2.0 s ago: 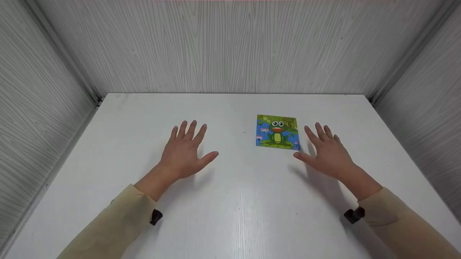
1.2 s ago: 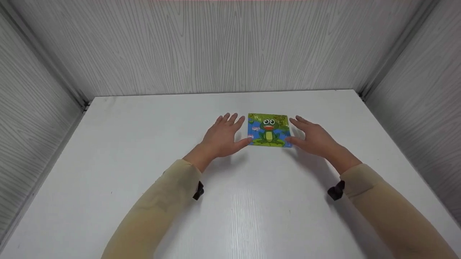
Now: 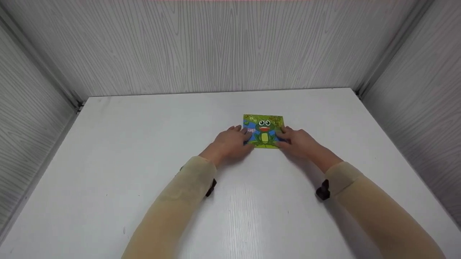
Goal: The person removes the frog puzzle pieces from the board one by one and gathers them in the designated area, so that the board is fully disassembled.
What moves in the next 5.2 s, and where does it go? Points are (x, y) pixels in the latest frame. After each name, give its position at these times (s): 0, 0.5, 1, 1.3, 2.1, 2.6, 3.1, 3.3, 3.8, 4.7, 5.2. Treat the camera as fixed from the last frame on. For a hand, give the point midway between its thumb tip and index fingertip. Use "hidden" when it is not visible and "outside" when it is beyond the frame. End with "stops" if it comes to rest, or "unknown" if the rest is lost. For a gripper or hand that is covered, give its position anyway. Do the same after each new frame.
frog puzzle board: (264, 132) (255, 143) (249, 152) (245, 159) (241, 174) (241, 178) stops
left hand: (249, 135) (240, 148) (234, 158) (230, 167) (225, 185) (225, 189) (240, 168) (246, 158) (251, 160) stops
right hand: (273, 135) (265, 146) (259, 155) (256, 163) (256, 181) (259, 187) stops

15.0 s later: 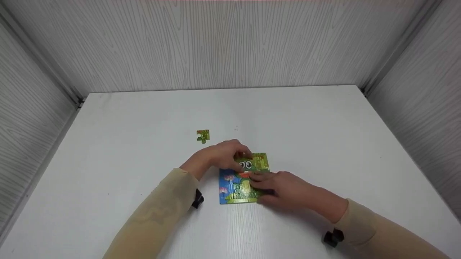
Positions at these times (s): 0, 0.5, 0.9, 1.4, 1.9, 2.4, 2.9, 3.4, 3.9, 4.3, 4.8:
frog eyes puzzle piece: (246, 163) (246, 163) (246, 163) (246, 163) (246, 162) (245, 162) (244, 160) (223, 136) (195, 125) (188, 129) (182, 132)
left hand: (245, 162) (245, 162) (246, 163) (246, 161) (244, 159) (244, 160) (241, 156) (220, 132) (192, 122) (185, 125) (180, 129)

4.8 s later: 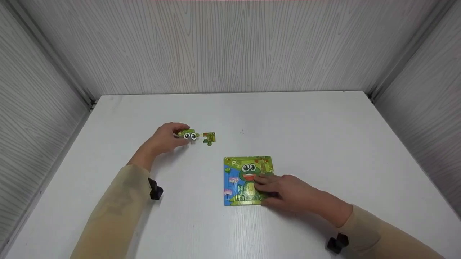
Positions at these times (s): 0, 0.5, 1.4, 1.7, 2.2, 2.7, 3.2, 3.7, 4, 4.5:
left hand: (187, 131) (186, 134) (186, 134) (187, 134) (184, 130) (209, 130) (234, 155) (234, 163) stops
right hand: (255, 191) (255, 191) (255, 191) (256, 191) (255, 191) (255, 191) (255, 191) (255, 191) (253, 191) (244, 189)

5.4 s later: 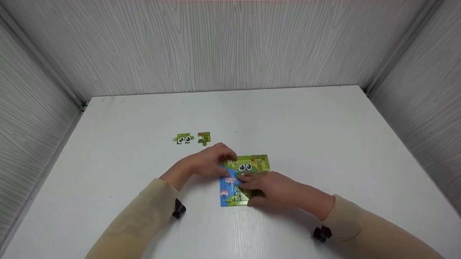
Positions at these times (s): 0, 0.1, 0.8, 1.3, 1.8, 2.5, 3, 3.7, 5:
green and blue puzzle piece: (231, 165) (231, 165) (230, 165) (231, 165) (231, 164) (224, 156) (207, 146) (178, 134) (160, 140)
left hand: (230, 164) (230, 163) (230, 163) (229, 161) (228, 159) (221, 152) (203, 141) (173, 130) (156, 135)

